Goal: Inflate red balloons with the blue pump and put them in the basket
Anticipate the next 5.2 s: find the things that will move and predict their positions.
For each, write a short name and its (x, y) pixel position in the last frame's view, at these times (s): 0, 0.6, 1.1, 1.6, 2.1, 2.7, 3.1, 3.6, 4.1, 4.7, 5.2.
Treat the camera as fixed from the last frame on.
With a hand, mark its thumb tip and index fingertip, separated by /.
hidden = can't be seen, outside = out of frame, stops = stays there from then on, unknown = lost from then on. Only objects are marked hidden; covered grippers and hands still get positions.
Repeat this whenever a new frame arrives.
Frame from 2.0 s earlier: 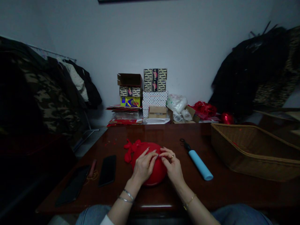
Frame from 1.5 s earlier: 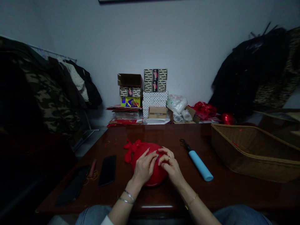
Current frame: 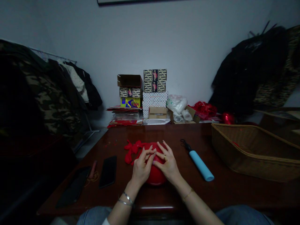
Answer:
inflated red balloon: (154, 165) (154, 163) (159, 160) (156, 163) (157, 167) (156, 175) (154, 172) (158, 173) (160, 175) (152, 181) (152, 184)
left hand: (153, 157)/(154, 153) (152, 158)/(153, 151) (151, 159)/(157, 155) (149, 160)/(156, 156) (151, 160)/(158, 157) (148, 158)/(154, 157) (148, 163)/(153, 165) (148, 168)/(154, 168) (147, 170)/(151, 170) (146, 162)/(142, 166) (147, 164)/(146, 171)
right hand: (153, 161)/(153, 151) (152, 159)/(149, 158) (157, 159)/(150, 158) (156, 160)/(152, 161) (158, 160)/(154, 162) (153, 162)/(152, 163) (153, 166)/(149, 166) (154, 169)/(150, 170) (155, 169)/(152, 169) (153, 166)/(151, 166) (154, 161)/(153, 161)

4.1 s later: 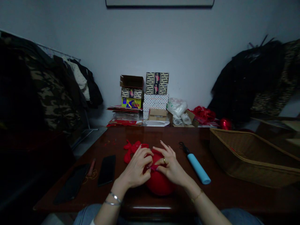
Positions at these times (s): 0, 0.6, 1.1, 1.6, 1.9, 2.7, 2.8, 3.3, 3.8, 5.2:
inflated red balloon: (160, 174) (153, 179) (153, 183) (151, 174) (155, 166) (156, 175) (156, 175) (152, 175) (152, 171) (152, 166)
left hand: (148, 169)/(152, 169) (148, 161)/(143, 164) (149, 163)/(147, 170) (150, 155)/(149, 144) (156, 164)/(155, 153) (154, 161)/(157, 162) (154, 162)/(157, 163) (152, 158)/(155, 159) (149, 155)/(147, 149) (148, 155)/(150, 152)
right hand: (156, 168)/(152, 169) (154, 165)/(152, 165) (155, 160)/(154, 160) (155, 159)/(152, 156) (157, 161)/(152, 158) (159, 160)/(152, 154) (158, 160)/(151, 157) (160, 159)/(157, 162) (155, 166)/(153, 171) (153, 157)/(153, 158)

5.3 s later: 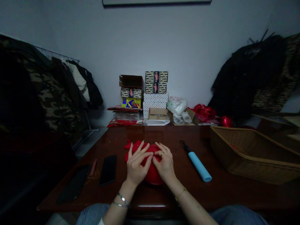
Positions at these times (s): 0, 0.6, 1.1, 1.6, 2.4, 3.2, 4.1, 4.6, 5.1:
inflated red balloon: (152, 164) (159, 160) (158, 159) (157, 158) (151, 161) (151, 163) (150, 162) (152, 161) (155, 153)
left hand: (150, 157)/(153, 154) (151, 158)/(154, 155) (149, 156)/(150, 153) (147, 155)/(148, 151) (146, 153)/(147, 147) (145, 153)/(149, 148) (153, 159)/(152, 147) (148, 155)/(152, 148) (148, 154)/(151, 147)
right hand: (154, 156)/(154, 157) (155, 157)/(152, 157) (153, 157)/(151, 157) (152, 156)/(150, 156) (154, 153)/(151, 151) (152, 155)/(150, 155) (153, 156)/(150, 155) (152, 159)/(151, 153) (156, 170)/(165, 143)

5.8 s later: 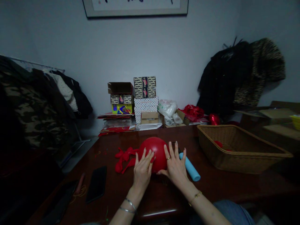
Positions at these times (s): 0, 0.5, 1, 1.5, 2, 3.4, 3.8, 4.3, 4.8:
inflated red balloon: (153, 155) (163, 151) (177, 143) (191, 135) (203, 128) (226, 136) (227, 141) (230, 143) (230, 143)
left hand: (149, 162)/(155, 153) (164, 157)/(169, 149) (184, 149)/(190, 142) (201, 140)/(207, 134) (216, 133)/(222, 127) (237, 135)/(238, 129) (234, 134)/(228, 126) (212, 137)/(205, 127) unknown
right hand: (159, 170)/(165, 146) (170, 164)/(178, 143) (188, 157)/(199, 137) (203, 149)/(218, 129) (216, 142)/(236, 123) (234, 144)/(257, 131) unknown

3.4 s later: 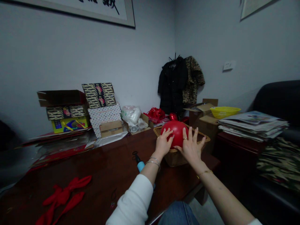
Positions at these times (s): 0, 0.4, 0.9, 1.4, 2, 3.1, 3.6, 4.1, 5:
inflated red balloon: (175, 135) (175, 140) (177, 142) stops
uninflated red balloon: (45, 219) (45, 219) (45, 219) (45, 219) (45, 219) hidden (63, 202) (73, 212) (85, 196)
blue hand pump: (143, 169) (143, 169) (143, 169) (143, 169) (143, 169) (143, 169) (143, 169) (143, 169) (135, 175)
left hand: (173, 137)/(174, 130) (170, 137)/(167, 129) (154, 144)/(150, 135) unknown

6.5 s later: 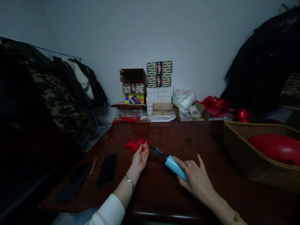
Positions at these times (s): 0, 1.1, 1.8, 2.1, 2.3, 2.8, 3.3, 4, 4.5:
uninflated red balloon: (142, 147) (143, 148) (143, 150) (143, 151) (141, 148) (143, 150) (139, 148) (132, 145) (129, 143)
blue hand pump: (175, 167) (172, 170) (171, 170) (169, 173) (169, 173) (168, 174) (163, 173) (172, 188) (172, 189)
left hand: (142, 147)/(144, 145) (148, 147)/(149, 145) (147, 147)/(154, 147) (149, 148)/(152, 150) (149, 148)/(152, 150) (148, 148)/(152, 152) (146, 148)/(150, 152) (140, 144)/(141, 148) (137, 143)/(140, 145)
right hand: (182, 174)/(175, 157) (179, 180)/(172, 160) (176, 179)/(171, 160) (174, 182)/(169, 163) (173, 183)/(169, 163) (172, 184)/(168, 164) (167, 183)/(167, 164) (176, 200)/(176, 182) (175, 201)/(177, 181)

